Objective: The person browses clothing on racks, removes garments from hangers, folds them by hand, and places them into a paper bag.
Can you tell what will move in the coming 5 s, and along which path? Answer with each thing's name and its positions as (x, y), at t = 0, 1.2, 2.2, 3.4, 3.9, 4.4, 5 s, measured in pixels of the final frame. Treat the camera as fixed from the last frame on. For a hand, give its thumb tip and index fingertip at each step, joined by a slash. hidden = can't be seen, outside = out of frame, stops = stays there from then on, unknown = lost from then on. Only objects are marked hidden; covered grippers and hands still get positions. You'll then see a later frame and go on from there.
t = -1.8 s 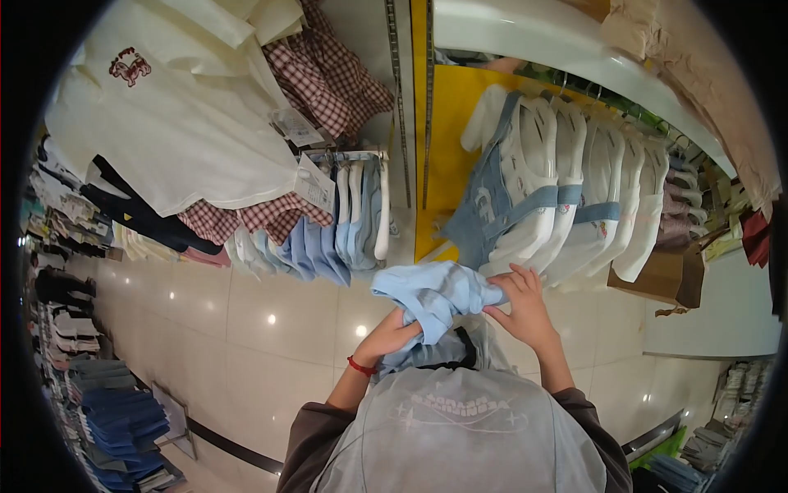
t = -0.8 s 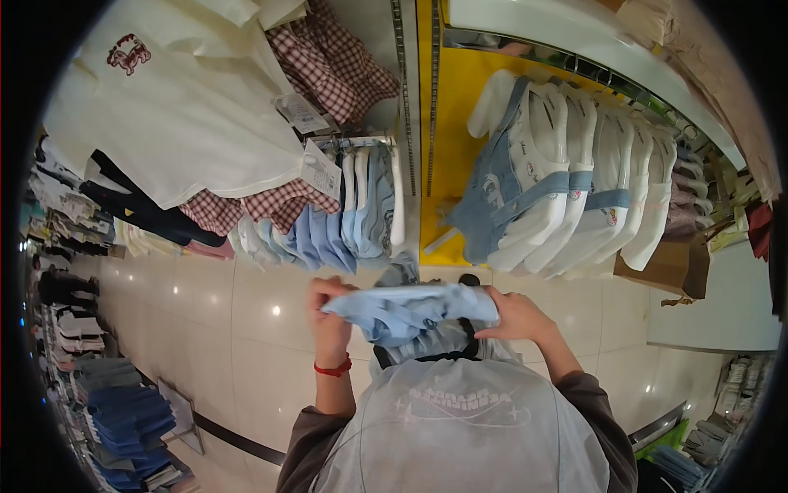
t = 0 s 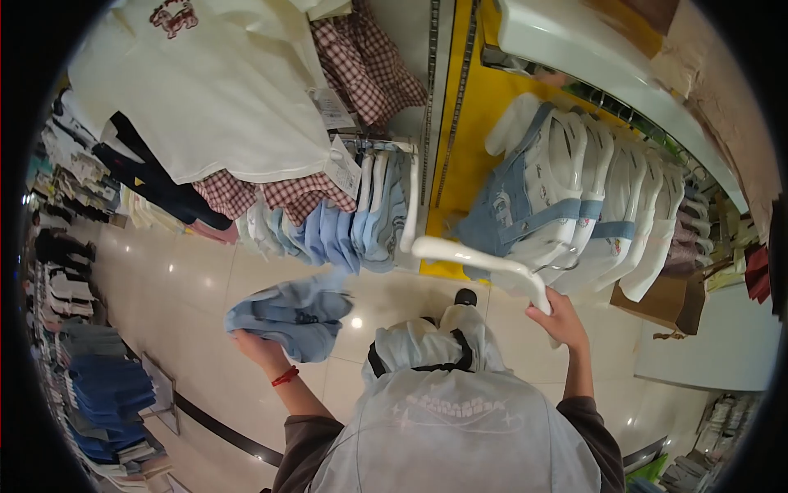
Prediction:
light blue printed T-shirt: (291, 318) (288, 357) (378, 332) (625, 416) (637, 412) (624, 405) (644, 396)
white plastic hanger: (492, 263) (407, 221) (386, 198) stops
left hand: (235, 318)/(235, 308) (260, 364)/(263, 362) (384, 347)/(385, 329) (596, 417)/(598, 398) (629, 390)/(623, 383) (625, 370)/(616, 367) (637, 392)/(629, 392)
right hand: (526, 313)/(528, 298) (396, 200)/(396, 212) (411, 344)/(400, 331) (653, 420)/(652, 417) (651, 427)/(662, 404) (637, 411)/(644, 409) (632, 422)/(640, 407)

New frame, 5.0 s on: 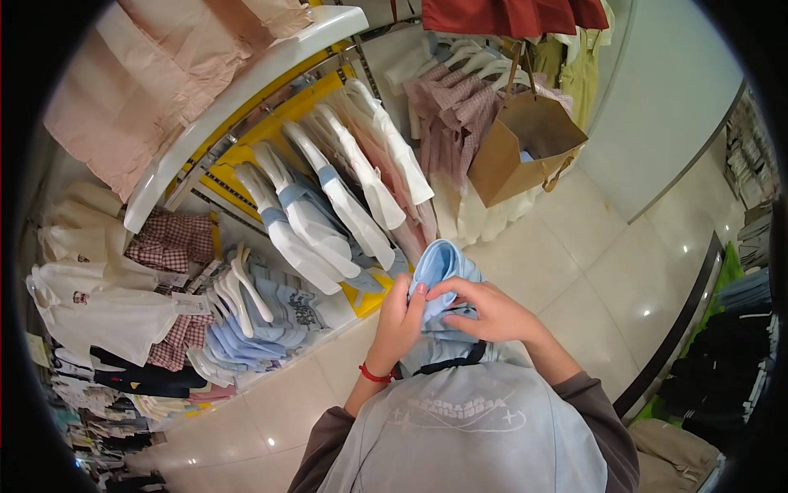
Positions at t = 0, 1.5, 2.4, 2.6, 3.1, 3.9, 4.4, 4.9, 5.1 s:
light blue printed T-shirt: (443, 281) (502, 282) (467, 369) (497, 366) (500, 394) (488, 342) (473, 294) (470, 285) (437, 285)
left hand: (423, 285)/(419, 293) (420, 297)/(429, 295) (400, 370)/(403, 375) (488, 376)/(506, 362) (439, 411)/(468, 395) (492, 367)/(490, 343) (447, 307)/(448, 296) (403, 296)/(433, 284) (380, 279)/(410, 265)
right hand: (447, 320)/(437, 298) (547, 250)/(574, 235) (557, 391)/(541, 400) (546, 381)/(534, 389) (565, 459)/(545, 481) (514, 303)/(498, 292) (486, 277)/(477, 261) (503, 218)/(503, 197) (515, 238)/(493, 234)

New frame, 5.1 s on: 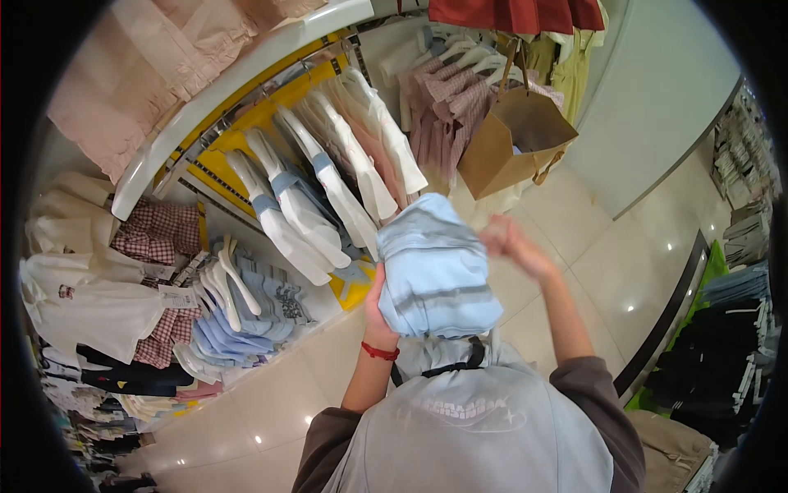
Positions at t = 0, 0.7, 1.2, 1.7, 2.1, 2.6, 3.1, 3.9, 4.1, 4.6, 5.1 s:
light blue printed T-shirt: (435, 271) (466, 289) (457, 297) (450, 319) (447, 337) (463, 313) (475, 280) (539, 105) (525, 129) (518, 138) (512, 144)
left hand: (377, 265)/(407, 252) (442, 310)/(433, 279) (429, 312)/(420, 301) (435, 344)/(432, 325) (431, 339)/(422, 330) (453, 325)/(448, 311) (462, 291)/(459, 277) (485, 216)/(482, 206) (515, 166)/(514, 148) (513, 167)/(514, 164) (518, 165)/(517, 159)
right hand: (511, 226)/(488, 223) (488, 268)/(495, 248) (487, 288)/(486, 279) (482, 323)/(487, 298) (475, 332)/(471, 323) (474, 295)/(478, 287) (483, 287)/(480, 272) (570, 118)/(555, 99) (542, 120)/(526, 113) (504, 129)/(501, 129) (501, 175)/(491, 174)

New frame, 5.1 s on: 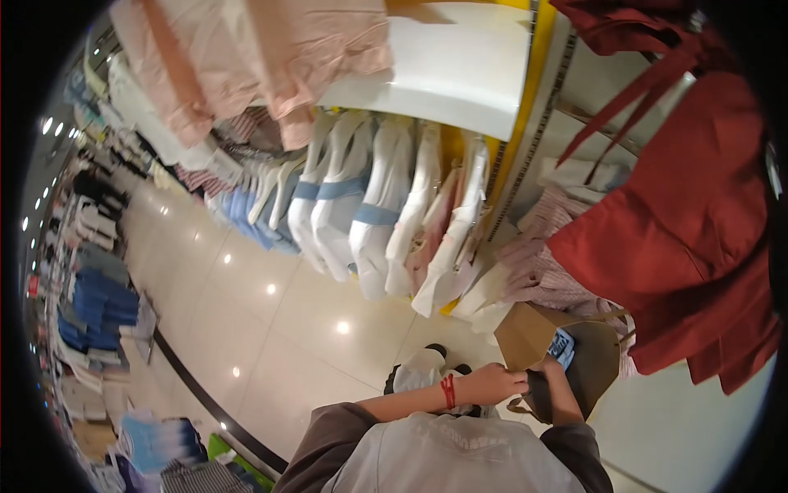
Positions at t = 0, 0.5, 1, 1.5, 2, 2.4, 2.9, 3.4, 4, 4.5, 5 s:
light blue printed T-shirt: (561, 349) (545, 367) hidden hidden hidden hidden hidden hidden (556, 351) (535, 341) (611, 389)
white top with blue denim overalls: (308, 203) (308, 203) (308, 203) (308, 203) (326, 187) (325, 204) (342, 210) (327, 229) (307, 186) stops
left hand: (511, 390)/(517, 387) (384, 339)/(389, 334) (266, 246)/(257, 228) (274, 196)/(262, 181) (318, 247)/(323, 245) (311, 200)/(307, 184) (335, 252)/(337, 250) (314, 259)/(311, 254) (359, 338)/(358, 331) (336, 385)/(336, 382) (428, 349)/(442, 341)
right hand: (522, 359)/(520, 346) (548, 368)/(554, 350) (367, 342)/(374, 313) (340, 314)/(356, 290) (328, 260)/(343, 244) (343, 246)/(358, 244) (358, 278)/(373, 275) (359, 313)/(371, 308) (550, 368)/(567, 347) (541, 346)/(546, 323) (610, 407)/(631, 396)

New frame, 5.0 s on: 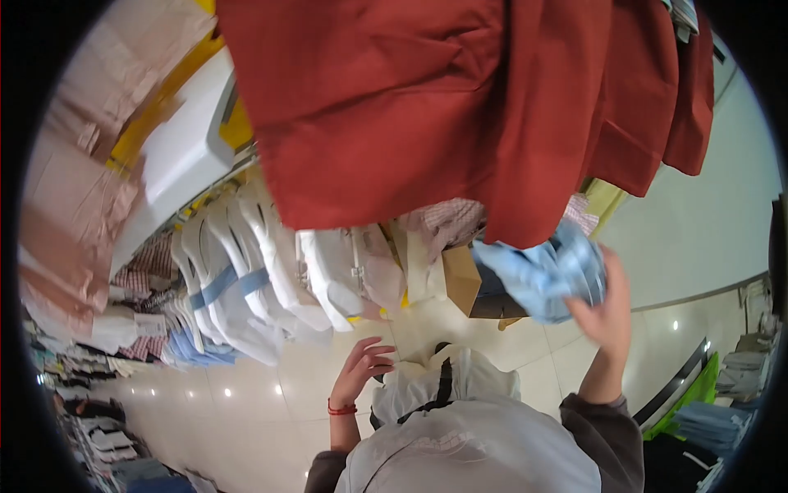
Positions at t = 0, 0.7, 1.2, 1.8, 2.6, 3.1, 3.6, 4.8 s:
light blue printed T-shirt: (545, 274) (341, 391) (310, 412) (270, 406) (210, 389) (221, 354) (200, 355) (167, 409)
left hand: (366, 356)/(381, 339) (360, 408)/(342, 395) (277, 434)/(271, 428) (253, 429)/(262, 420) (193, 402)/(204, 396) (236, 400)/(240, 391) (207, 400)/(216, 384) (175, 416)/(172, 411)
right hand: (560, 291)/(576, 262) (379, 416)/(360, 376) (342, 382)/(326, 381) (282, 389)/(277, 380) (219, 359)/(220, 357) (212, 333)/(207, 333) (203, 333)/(197, 337) (189, 312)/(202, 300)

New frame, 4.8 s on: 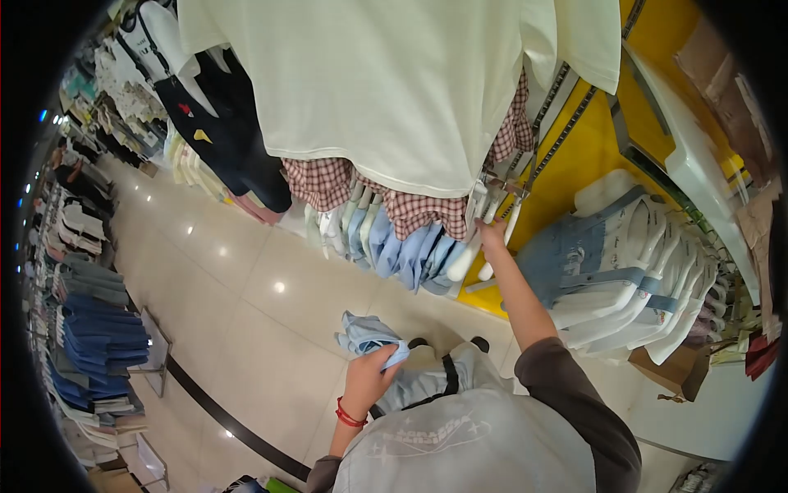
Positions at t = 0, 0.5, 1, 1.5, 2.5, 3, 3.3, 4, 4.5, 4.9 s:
light blue printed T-shirt: (373, 339) (404, 340) (377, 324) (398, 351) (413, 345) (418, 344) (413, 341) (428, 332) (401, 326) (462, 371)
white plastic hanger: (480, 234) (496, 239) (547, 295) (538, 321) (500, 359) (469, 369) (471, 363) (475, 354) (565, 318) (487, 326)
left hand: (401, 362)/(395, 350) (394, 354)/(387, 342) (372, 342)/(370, 332) (400, 402)/(415, 397) (401, 371)/(403, 354) (403, 385)/(413, 366) (395, 370)/(405, 353) (416, 359)/(433, 340) (347, 315)/(355, 301) (437, 405)/(430, 391)
right hand: (474, 218)/(490, 218) (488, 221)/(502, 207) (574, 323)/(569, 303) (545, 324)/(538, 312) (517, 360)/(505, 349) (480, 369)/(468, 363) (483, 365)/(473, 355) (481, 360)/(475, 346) (547, 340)/(551, 331) (473, 346)/(474, 318)

